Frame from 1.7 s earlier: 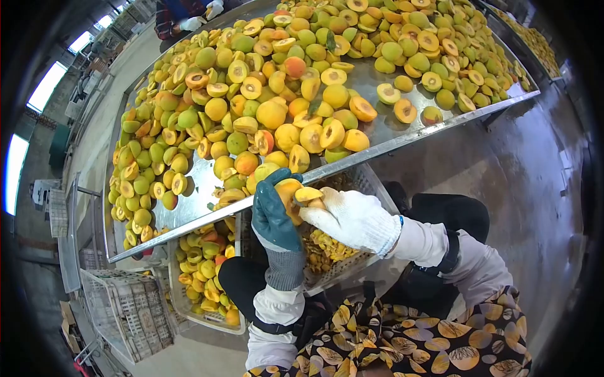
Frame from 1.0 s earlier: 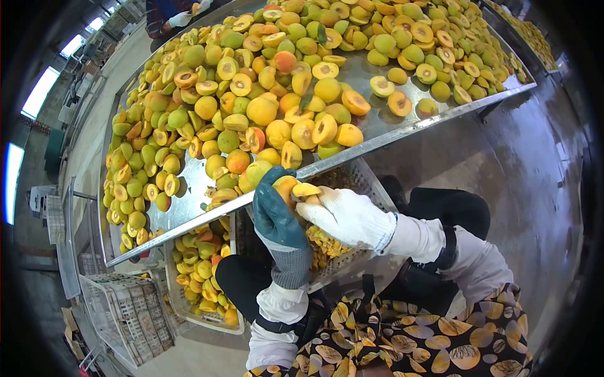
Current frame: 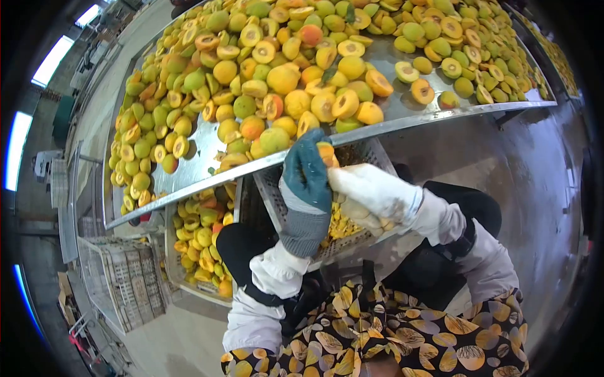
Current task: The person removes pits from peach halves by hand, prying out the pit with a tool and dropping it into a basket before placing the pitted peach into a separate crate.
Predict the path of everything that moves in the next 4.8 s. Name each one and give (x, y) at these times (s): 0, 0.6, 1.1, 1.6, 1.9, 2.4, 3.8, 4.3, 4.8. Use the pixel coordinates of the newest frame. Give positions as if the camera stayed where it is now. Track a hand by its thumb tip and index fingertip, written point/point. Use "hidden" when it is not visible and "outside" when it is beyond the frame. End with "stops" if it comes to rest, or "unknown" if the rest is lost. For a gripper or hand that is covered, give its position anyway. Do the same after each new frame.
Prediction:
wooden-handled pitting tool: (349, 199) (325, 201) (299, 210) (341, 199) (348, 201) (342, 195) (315, 171) (345, 205) (323, 196)
yellow-orange peach half: (326, 156) (312, 174) (257, 206) hidden hidden hidden hidden hidden hidden
orange blushed peach half: (252, 127) (252, 127) (252, 127) (256, 126) (242, 130) (285, 159) (291, 161) (308, 166) (316, 179)
left hand: (310, 148)/(317, 134) (294, 161)/(315, 155) (243, 192)/(253, 182) (255, 134)/(259, 119) (245, 135)/(243, 114) (285, 153)/(282, 133) (277, 161)/(278, 138) (280, 160)/(301, 140) (310, 166)/(321, 166)
right hand: (331, 174)/(341, 207) (309, 197)/(326, 224) (293, 229)/(307, 211) (336, 212)/(353, 197) (342, 212)/(360, 198) (318, 164)/(315, 203) (304, 196)/(302, 183) (318, 183)/(323, 209) (316, 209)/(332, 205)

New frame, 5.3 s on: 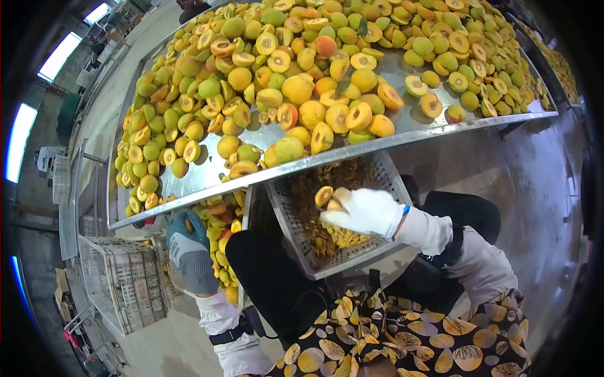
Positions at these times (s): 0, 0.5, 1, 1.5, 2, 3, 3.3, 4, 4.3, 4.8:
wooden-handled pitting tool: (334, 205) (333, 188) (330, 169) (335, 175) (355, 202) (348, 214) (351, 212) (347, 182) (342, 169) (339, 179)
yellow peach half: (273, 156) (250, 157) (312, 157) (318, 168) (328, 166) hidden hidden hidden hidden hidden
olive-green peach half: (248, 154) (248, 154) (248, 154) (248, 154) (248, 154) hidden hidden (298, 174) (328, 175) (316, 175)
left hand: (198, 208)/(191, 206) (248, 151)/(242, 148) (304, 145)/(318, 135) (296, 149)/(323, 142) (304, 151)/(333, 147) (257, 152)/(255, 135) (243, 145)/(242, 125) (313, 172)/(298, 152) (331, 175)/(322, 152) (320, 167)/(310, 148)
right hand: (323, 220)/(337, 208) (322, 200)/(335, 198) (323, 188)/(334, 177) (327, 193)/(337, 186) (334, 182)/(341, 213) (345, 228)/(362, 219) (348, 224)/(362, 213) (333, 180)/(337, 196) (329, 177)/(341, 162) (336, 198)/(330, 188)

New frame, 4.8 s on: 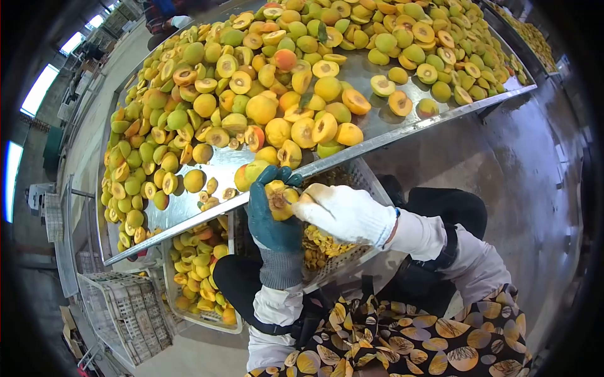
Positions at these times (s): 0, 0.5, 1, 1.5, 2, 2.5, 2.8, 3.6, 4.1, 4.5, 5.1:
wooden-handled pitting tool: (306, 199) (307, 217) (323, 226) (311, 209) (319, 222) (317, 217) (301, 196) (323, 218) (327, 216) (322, 215) (302, 188)
olive-green peach half: (280, 200) (282, 199) (291, 195) (296, 195) hidden hidden hidden hidden hidden hidden hidden
golden yellow peach half: (194, 180) (194, 180) (194, 180) (194, 180) (194, 180) (247, 184) (277, 193) (299, 187) hidden hidden hidden
yellow-green peach half: (217, 137) (217, 137) (217, 137) (217, 137) (217, 137) (217, 137) (217, 137) (217, 137) (217, 137) (226, 138) (273, 193)
left hand: (286, 189)/(274, 172) (260, 198)/(280, 181) (266, 190)/(295, 180) (271, 171)/(308, 182) (183, 194)/(174, 201) (220, 184)/(245, 161) (250, 180)/(271, 162) (276, 183)/(292, 172) (196, 199)/(194, 195) (231, 148)/(218, 132) (249, 182)/(263, 164)
right hand: (304, 219)/(299, 208) (291, 220)/(301, 223) (300, 203)/(313, 235) (300, 220)/(319, 230) (316, 233)/(333, 217) (296, 191)/(300, 234) (297, 210)/(308, 210) (307, 199)/(322, 232) (320, 230)/(338, 221) (316, 228)/(332, 217) (291, 204)/(305, 198)

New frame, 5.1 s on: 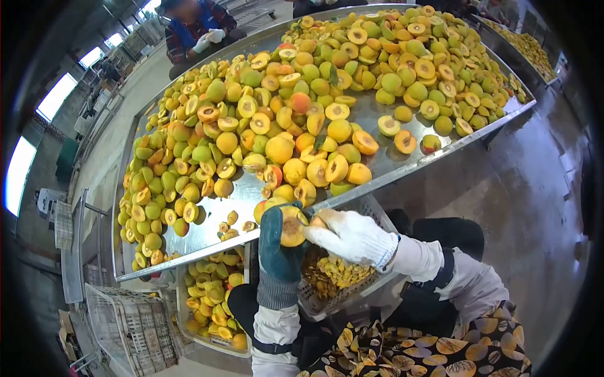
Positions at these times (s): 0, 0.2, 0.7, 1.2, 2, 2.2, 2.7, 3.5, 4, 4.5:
wooden-handled pitting tool: (317, 222) (316, 235) (315, 231) (334, 257) (322, 256) (306, 268) (328, 260) (313, 243) (311, 236) (328, 259)
yellow-green peach half: (292, 226) (295, 226) (298, 225) (302, 227) (307, 235) (287, 248) hidden hidden hidden hidden
large greenish peach half: (276, 205) (276, 205) (276, 205) (276, 205) (276, 205) (276, 205) (274, 203) (291, 228) (294, 235) (298, 233)
left hand: (271, 216)/(283, 201) (279, 219)/(281, 203) (274, 223)/(290, 206) (280, 221)/(298, 208) (287, 226)/(309, 224) (263, 225)/(290, 231) (279, 204)/(261, 201) (261, 219)/(290, 207) (263, 223)/(295, 213) (269, 223)/(298, 213)
right hand: (307, 236)/(319, 231) (308, 247)/(322, 238) (305, 245)/(318, 238) (309, 236)/(319, 262) (313, 242)/(323, 269) (306, 285)/(318, 275) (324, 272)/(340, 261) (304, 258)/(320, 246) (306, 249)/(320, 239) (304, 246)/(316, 267)

